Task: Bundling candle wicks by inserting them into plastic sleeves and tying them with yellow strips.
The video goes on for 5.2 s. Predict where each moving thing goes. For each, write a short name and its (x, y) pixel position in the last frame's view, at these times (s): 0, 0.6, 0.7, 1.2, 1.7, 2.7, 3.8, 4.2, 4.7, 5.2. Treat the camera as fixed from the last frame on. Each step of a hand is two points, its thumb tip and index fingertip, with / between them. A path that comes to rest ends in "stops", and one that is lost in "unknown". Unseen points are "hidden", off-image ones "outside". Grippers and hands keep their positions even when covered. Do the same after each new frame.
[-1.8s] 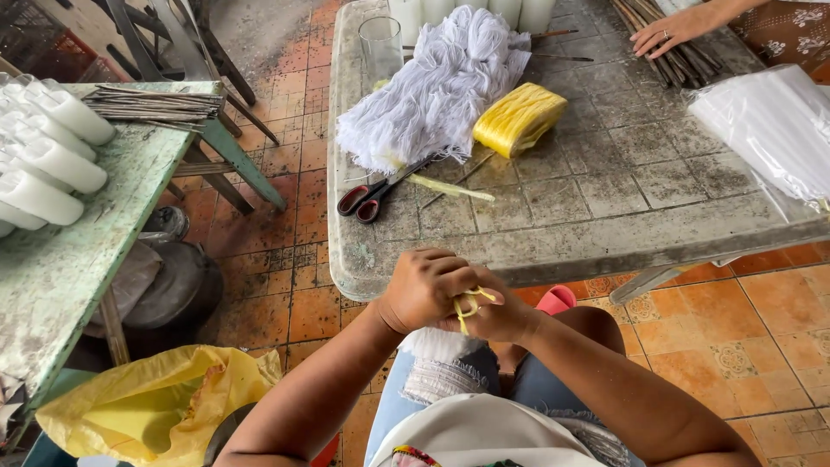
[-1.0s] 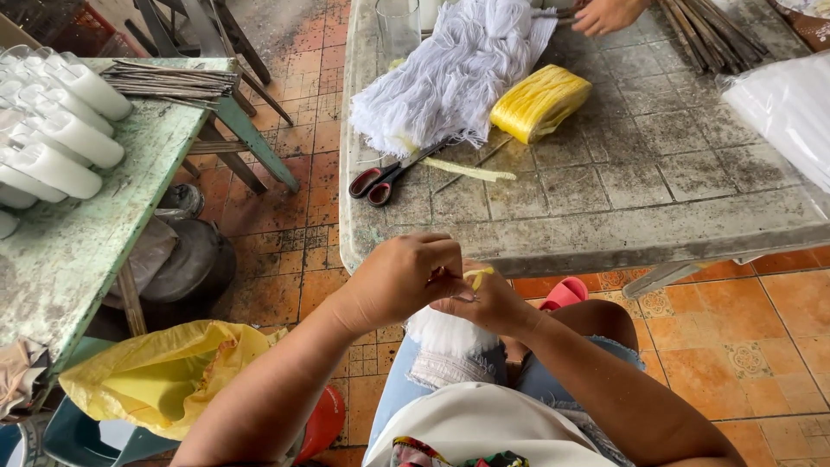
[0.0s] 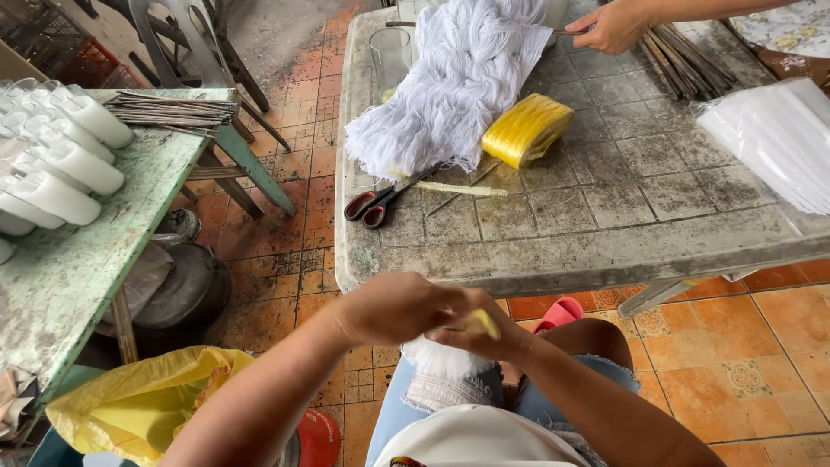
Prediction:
bundle of white wicks in a clear plastic sleeve: (444, 353) (441, 367) (435, 367) (442, 351) (444, 340) (435, 361) (430, 370) (444, 363) (446, 349) (446, 362)
bright yellow plastic strip: (484, 320) (469, 313) (467, 312) (455, 307) (449, 273) (447, 334) (440, 346) (447, 355) (446, 346) (469, 342)
left hand: (455, 311)/(468, 309) (499, 315)/(494, 301) (501, 315)/(518, 284) (490, 283)/(506, 248) (451, 291)/(462, 229) (440, 330)/(433, 312) (457, 345)/(451, 335) (473, 352)/(471, 337) (472, 332)/(477, 319) (481, 334)/(461, 323)
right hand: (424, 333)/(429, 324) (418, 348)/(414, 317) (421, 348)/(417, 318) (421, 333)/(425, 319) (421, 318)/(423, 303) (417, 341)/(413, 328) (430, 388)/(436, 337) (453, 332)/(449, 335) (446, 353)/(436, 262) (452, 361)/(429, 339)

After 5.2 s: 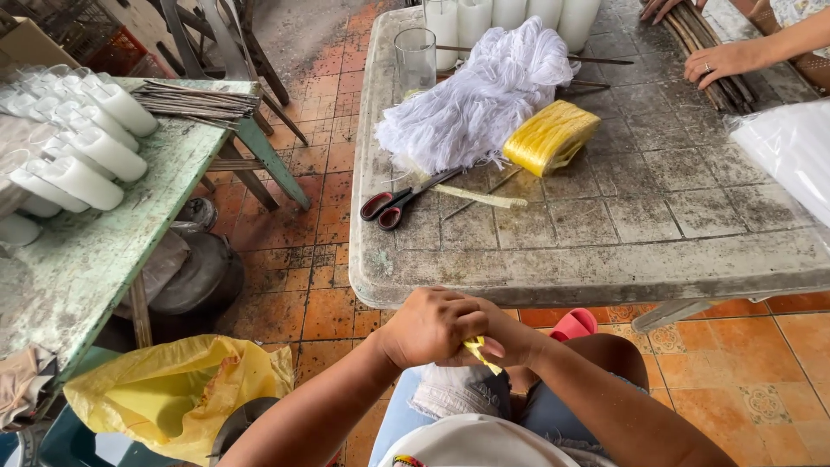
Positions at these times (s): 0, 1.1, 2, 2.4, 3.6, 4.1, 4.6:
bundle of white wicks in a clear plastic sleeve: (454, 368) (452, 360) (445, 366) (461, 369) (454, 356) (456, 362) (490, 281)
bright yellow plastic strip: (479, 350) (466, 335) (457, 366) (488, 357) (493, 299) (491, 303) (591, 199)
pale yellow plastic strip: (480, 197) (480, 197) (480, 197) (486, 196) (408, 274) (387, 214) (356, 123)
left hand: (491, 343)/(471, 331) (466, 309)/(472, 306) (417, 211)/(427, 187) (466, 199)/(474, 182) (418, 313)/(428, 273) (425, 342)/(421, 287) (313, 189)/(321, 196)
right hand: (461, 369)/(438, 344) (429, 332)/(421, 327) (431, 357)/(430, 370) (457, 348)/(458, 366) (454, 311)/(457, 334) (453, 314)/(457, 337) (512, 209)/(501, 249)

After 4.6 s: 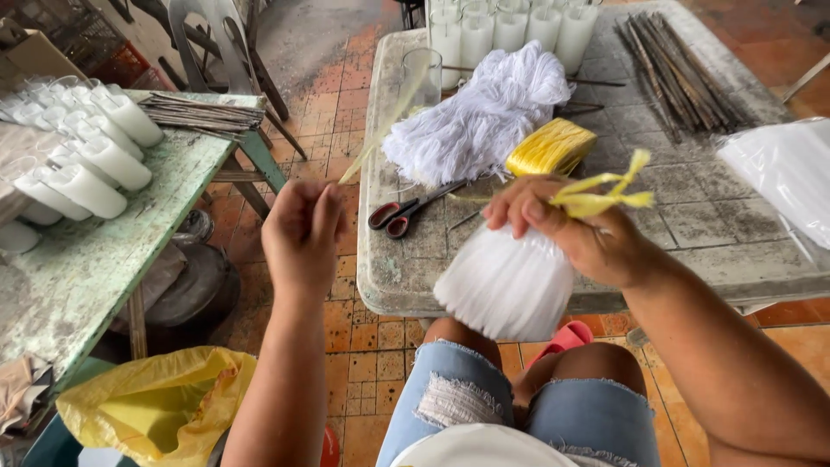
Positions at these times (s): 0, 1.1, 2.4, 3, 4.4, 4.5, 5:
bundle of white wicks in a clear plastic sleeve: (508, 272) (508, 226) (511, 212) (512, 242) (496, 224) (499, 222) (513, 234)
bright yellow plastic strip: (599, 196) (512, 173) (492, 168) (450, 214) (478, 170) (485, 170) (465, 208)
pale yellow plastic strip: (383, 130) (491, 156) hidden hidden hidden hidden hidden
left hand: (340, 190)/(346, 198) (484, 157)/(484, 153) (566, 229)/(581, 228) (560, 111)/(572, 115) (594, 213)/(597, 228) (606, 228)/(606, 240) (526, 130)/(554, 125)
right hand: (529, 205)/(517, 243) (509, 168)/(507, 160) (492, 178)/(508, 167) (468, 212)/(473, 194) (475, 184)/(489, 169) (477, 181)/(492, 168) (462, 195)/(474, 188)

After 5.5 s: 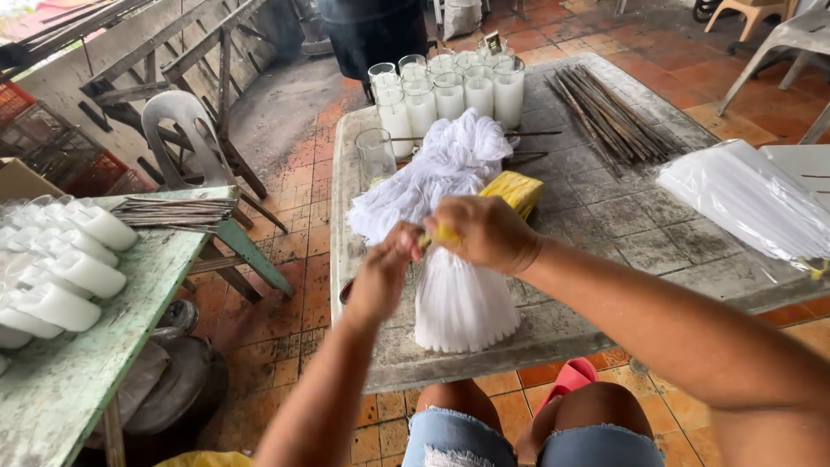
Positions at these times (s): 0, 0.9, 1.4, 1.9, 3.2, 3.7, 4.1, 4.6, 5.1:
bright yellow plastic strip: (441, 235) (497, 193) (471, 216) (468, 215) (482, 223) (493, 224) (510, 252) (501, 237) (484, 210)
pale yellow plastic strip: (423, 243) (467, 235) (463, 245) (461, 245) (435, 236) (456, 247) (447, 260) (461, 268) hidden
left hand: (413, 242)/(424, 264) (473, 242)/(458, 234) (469, 262)/(440, 232) (468, 261)/(436, 238) (463, 252)/(453, 233) (478, 252)/(468, 229) (442, 249)/(438, 256) (448, 256)/(461, 253) (464, 240)/(460, 234)
right hand: (430, 232)/(444, 228) (444, 211)/(462, 215) (446, 233)/(448, 215) (447, 228)/(447, 197) (454, 256)/(456, 249) (457, 257)/(460, 244) (463, 270)/(458, 263) (462, 265)/(463, 252) (459, 276)/(505, 200)

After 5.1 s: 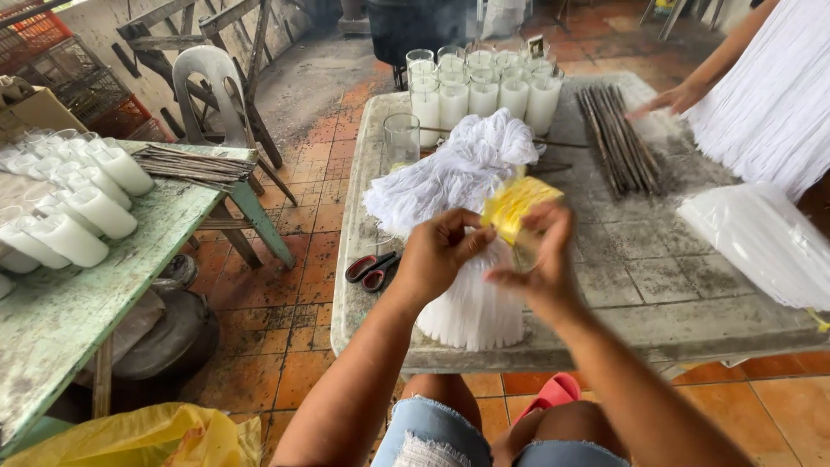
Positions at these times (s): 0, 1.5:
bundle of white wicks in a clear plastic sleeve: (473, 298) (536, 255)
bright yellow plastic strip: (515, 205) (561, 187)
left hand: (490, 231)/(486, 225) (495, 204)/(491, 185)
right hand: (481, 266)/(537, 198) (544, 214)/(541, 201)

